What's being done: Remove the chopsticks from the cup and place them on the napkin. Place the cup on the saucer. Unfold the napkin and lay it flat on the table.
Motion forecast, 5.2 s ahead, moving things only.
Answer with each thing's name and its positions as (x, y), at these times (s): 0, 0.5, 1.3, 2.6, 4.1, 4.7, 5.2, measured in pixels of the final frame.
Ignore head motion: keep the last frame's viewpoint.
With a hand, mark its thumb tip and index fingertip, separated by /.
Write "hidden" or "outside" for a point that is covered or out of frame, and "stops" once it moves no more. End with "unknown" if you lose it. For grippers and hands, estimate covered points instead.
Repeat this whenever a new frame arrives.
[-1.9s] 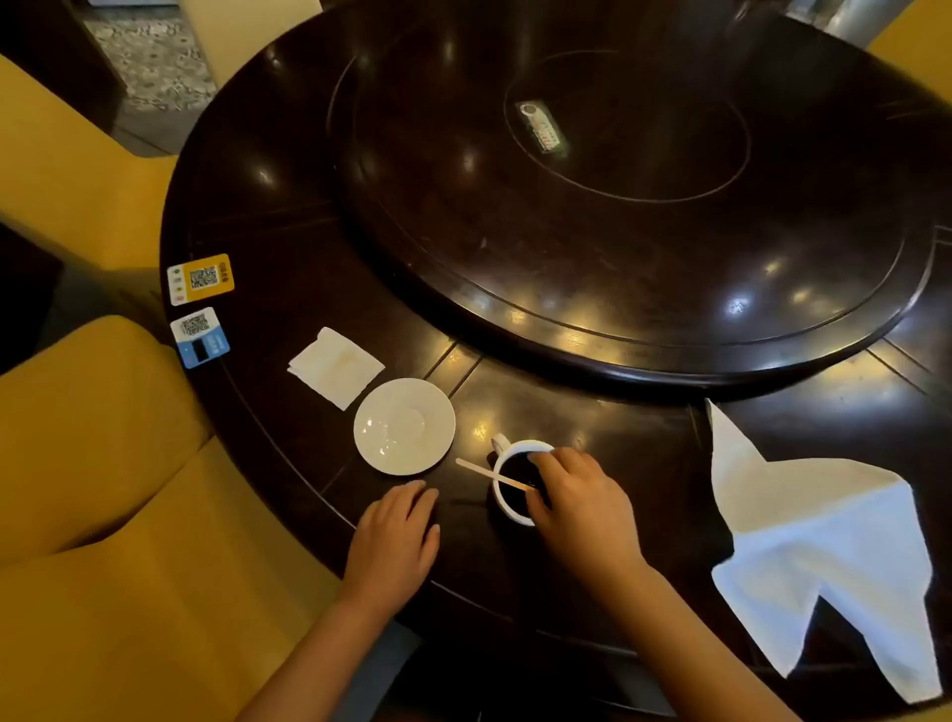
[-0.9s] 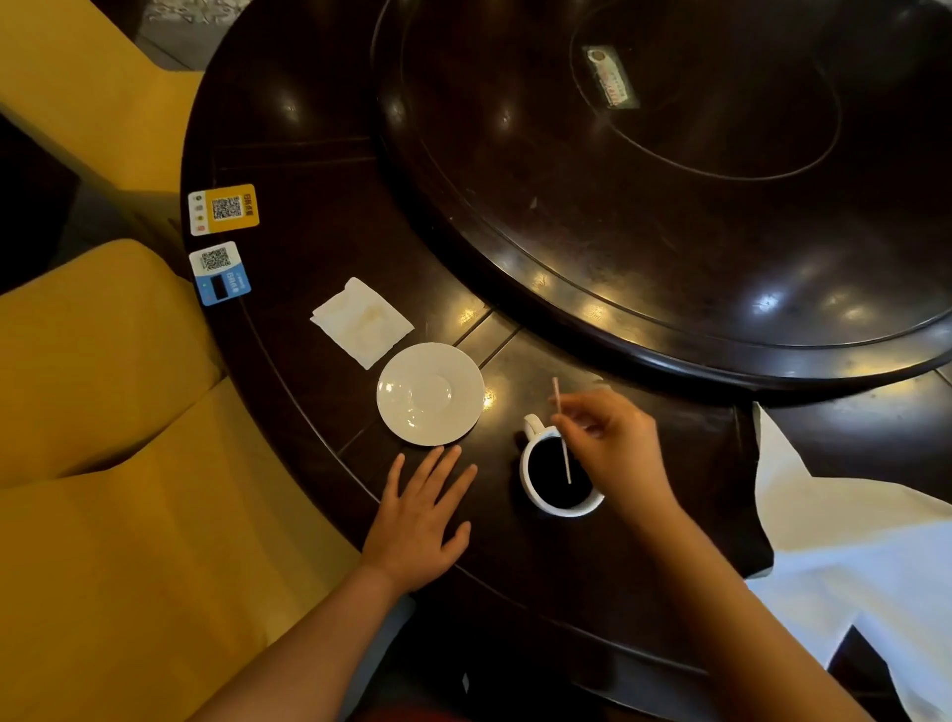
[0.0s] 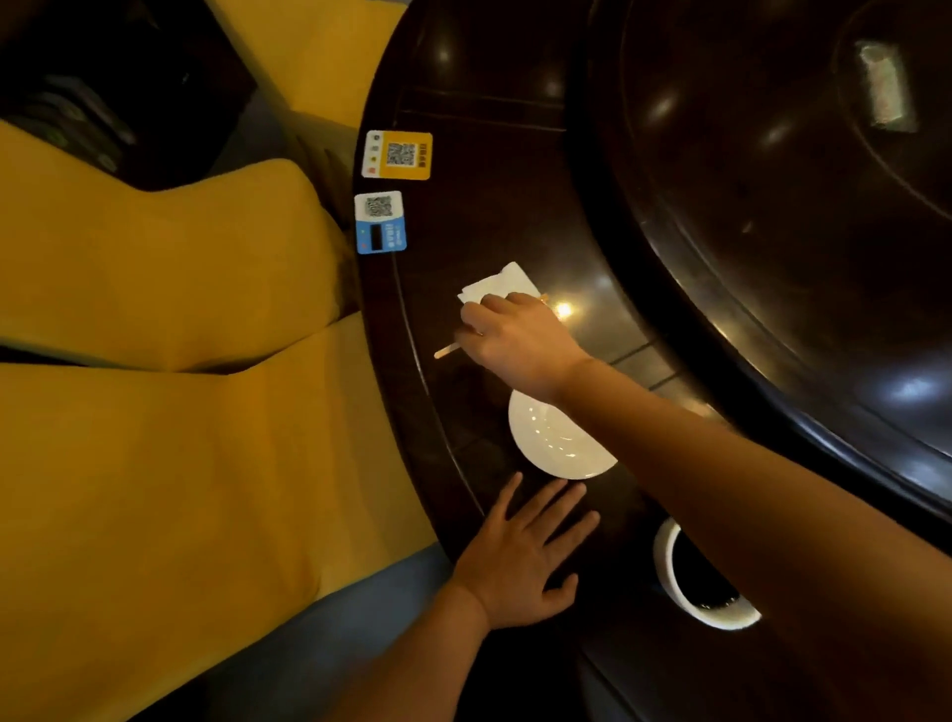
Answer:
white cup of coffee: (710, 573) (710, 573) (710, 573) (664, 473) (574, 409) (590, 425) (590, 425)
left hand: (570, 575)/(586, 508) (572, 573)/(586, 505) (557, 562)/(567, 501) (569, 570)/(588, 506) (570, 573)/(585, 508) (582, 562)/(595, 503) outside
right hand: (482, 349)/(470, 336) (469, 363)/(463, 349) (585, 461)/(606, 414) (610, 495)/(673, 407) (534, 435)/(582, 350) (690, 551)/(702, 522) outside

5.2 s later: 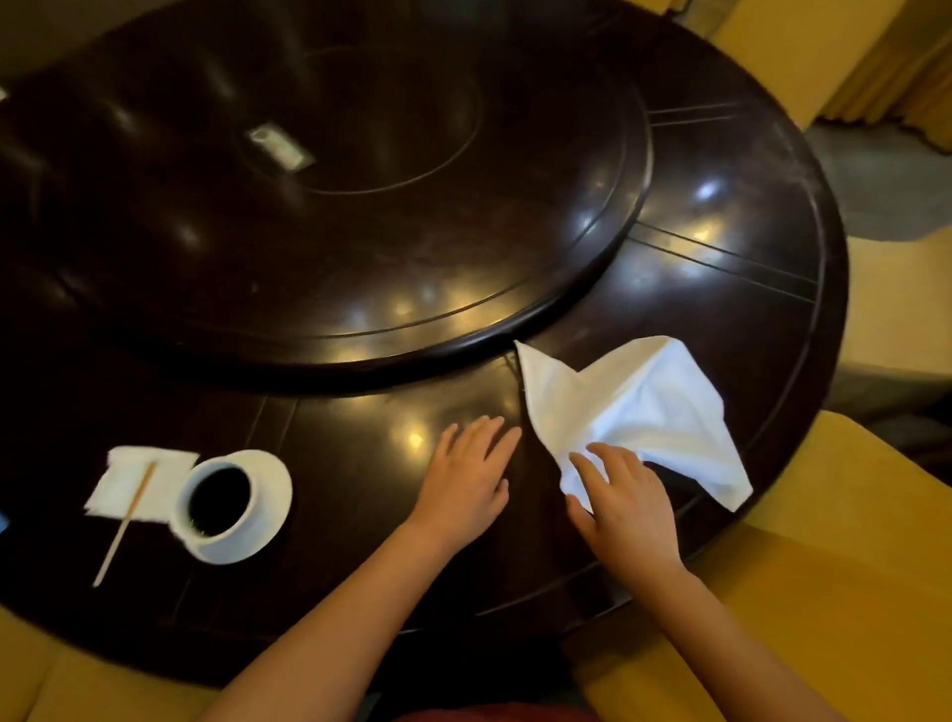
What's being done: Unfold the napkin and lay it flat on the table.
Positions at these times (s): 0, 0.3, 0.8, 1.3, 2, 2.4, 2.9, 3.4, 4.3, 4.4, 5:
large white cloth napkin: (632, 417) (632, 417) (612, 428) (494, 444) (447, 421) (416, 215) (414, 231) (445, 375) (466, 451) stops
left hand: (504, 472)/(522, 421) (546, 456)/(589, 432) (534, 451)/(535, 460) (403, 391)/(417, 368) (284, 378)/(298, 379) outside (213, 290)/(229, 269) (368, 527)/(374, 521) (374, 652)/(371, 620) (404, 621)/(392, 569) (387, 547)/(356, 502)
right hand: (574, 511)/(583, 470) (573, 520)/(587, 464) (588, 497)/(595, 508) (535, 360)/(521, 363) (562, 263)/(552, 271) outside (618, 198)/(601, 199) (578, 472)/(571, 472) (602, 603)/(597, 582) (570, 587)/(561, 549) (582, 509)/(603, 463)

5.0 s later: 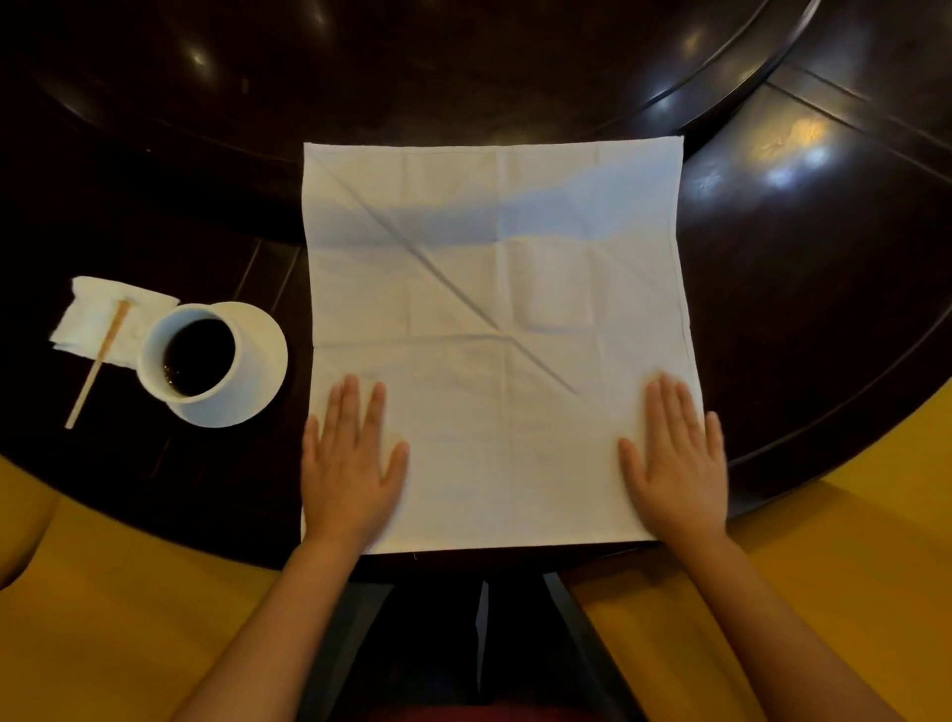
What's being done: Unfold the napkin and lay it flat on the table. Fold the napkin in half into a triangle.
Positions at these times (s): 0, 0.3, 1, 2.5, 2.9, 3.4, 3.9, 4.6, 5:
large white cloth napkin: (503, 339) (503, 339) (503, 339) (496, 385) (499, 377) (452, 337) (414, 313) (418, 310) (429, 313)
left hand: (395, 439)/(363, 383) (470, 355)/(456, 293) (433, 345)/(404, 285) (558, 479)/(551, 413) (563, 453)/(548, 401) (421, 367)/(431, 364) (401, 359)/(365, 305) (428, 367)/(393, 319) (434, 370)/(403, 318)
right hand: (634, 431)/(671, 381) (521, 361)/(526, 309) (557, 304)/(582, 244) (683, 539)/(706, 499) (668, 447)/(643, 441) (490, 260)/(486, 254) (342, 179)/(347, 181) (342, 174)/(348, 157) (459, 347)/(450, 296)

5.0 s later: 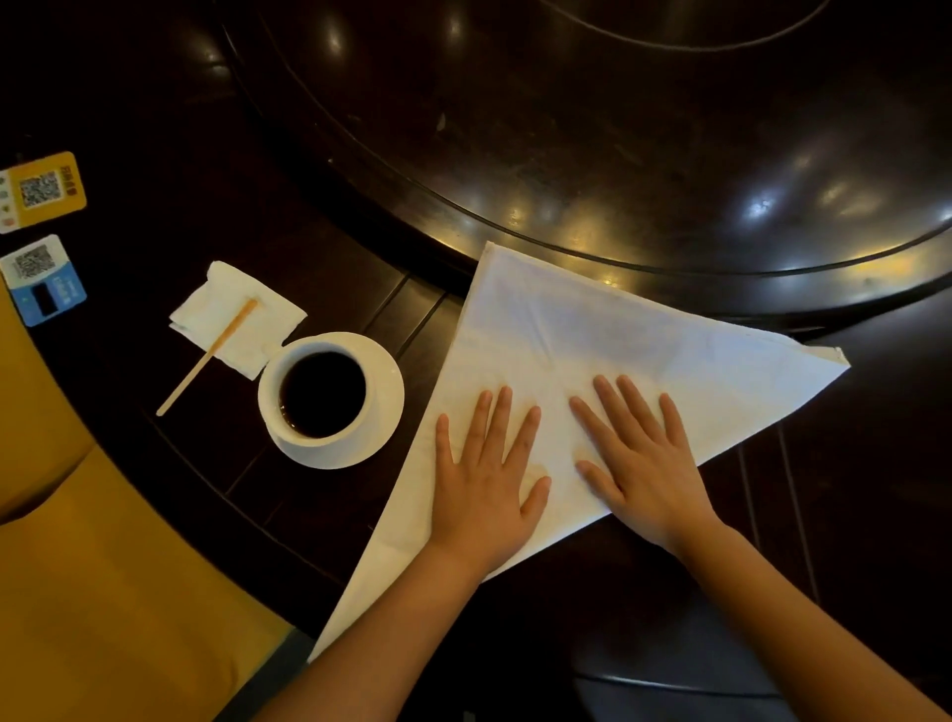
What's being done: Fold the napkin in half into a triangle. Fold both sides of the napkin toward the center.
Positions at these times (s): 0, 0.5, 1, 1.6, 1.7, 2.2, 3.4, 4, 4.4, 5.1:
large white cloth napkin: (558, 409) (621, 512) (600, 520) (600, 520) (600, 520) (600, 520) (600, 520) (600, 520) (600, 520) (613, 536)
left hand: (547, 473)/(525, 403) (565, 550)/(585, 476) (601, 564)/(595, 499) (610, 592)/(599, 494) (618, 597)/(598, 494) (600, 567)/(601, 496) (565, 568)/(550, 491) (582, 588)/(564, 501) (656, 595)/(669, 517) (661, 597)/(656, 518)
right hand: (580, 457)/(582, 396) (614, 566)/(645, 504) (596, 571)/(632, 513) (779, 608)/(815, 551) (812, 615)/(854, 559) (637, 556)/(642, 493) (570, 423)/(565, 366) (637, 464)/(669, 408) (822, 625)/(875, 589) (915, 652)/(922, 618)

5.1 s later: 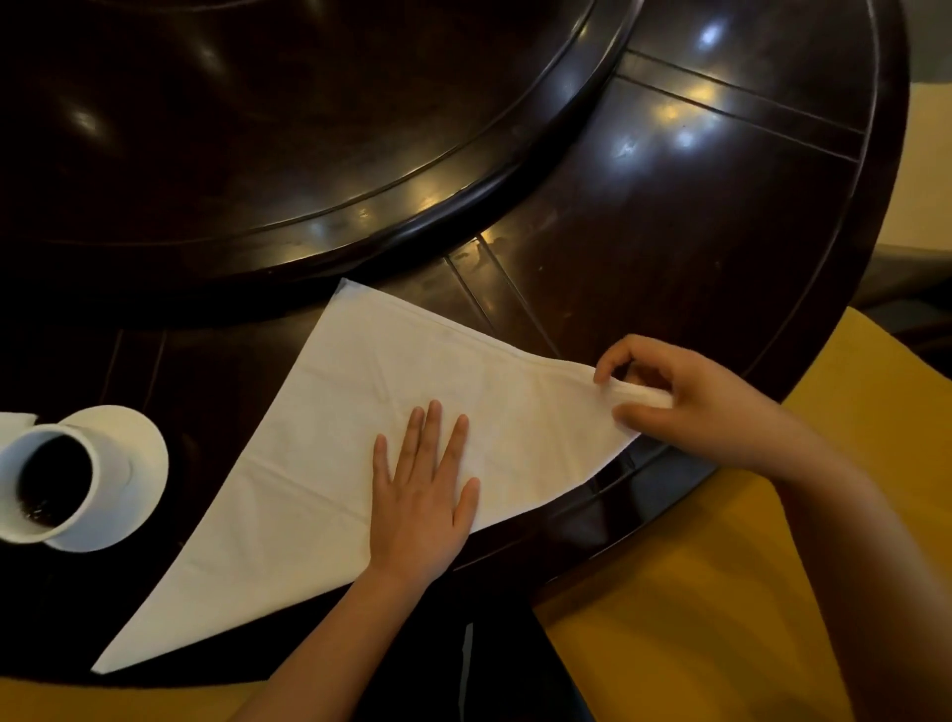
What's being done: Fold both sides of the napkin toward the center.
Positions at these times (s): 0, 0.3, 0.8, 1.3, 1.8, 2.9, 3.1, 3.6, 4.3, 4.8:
large white cloth napkin: (379, 454) (371, 459) (372, 451) (356, 447) (340, 453) (340, 453) (340, 453) (340, 453) (298, 468) (301, 463)
left hand: (480, 477)/(453, 415) (460, 459)/(429, 406) (448, 461)/(415, 403) (454, 461)/(423, 411) (467, 492)/(428, 428) (453, 528)/(432, 453) (444, 532)/(426, 461) (222, 598)/(187, 569) (109, 643)/(99, 632) (171, 555)/(175, 539)
right hand: (607, 411)/(592, 383) (516, 395)/(497, 366) (382, 304)/(384, 299) (368, 289)/(376, 287) (363, 353)/(348, 297) (467, 437)/(434, 364) (453, 429)/(430, 353) (287, 551)/(265, 484) (252, 567)/(250, 493) (213, 554)/(211, 543)

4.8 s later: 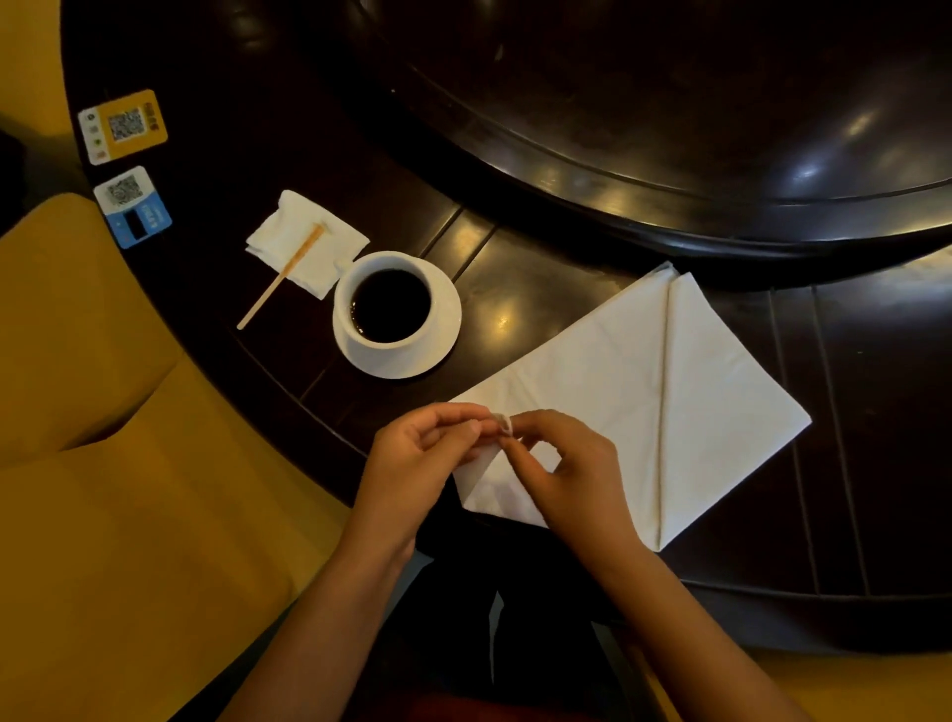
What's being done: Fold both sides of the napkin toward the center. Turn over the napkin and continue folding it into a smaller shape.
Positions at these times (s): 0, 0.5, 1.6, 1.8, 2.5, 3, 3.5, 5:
large white cloth napkin: (640, 414) (645, 403) (655, 402) (655, 402) (655, 402) (626, 444) (623, 445) (665, 409)
left hand: (477, 422)/(490, 411) (608, 394)/(607, 339) (619, 491)/(655, 440) (598, 571)/(641, 525) (557, 426)/(534, 360) (587, 375)/(573, 313) (579, 367)/(573, 354) (649, 399)/(661, 337)
right hand: (500, 441)/(497, 430) (668, 289)/(667, 286) (654, 346)/(643, 297) (652, 348)/(645, 296) (630, 385)/(634, 330) (708, 415)/(737, 378) (695, 418)/(714, 405) (652, 398)/(670, 346)

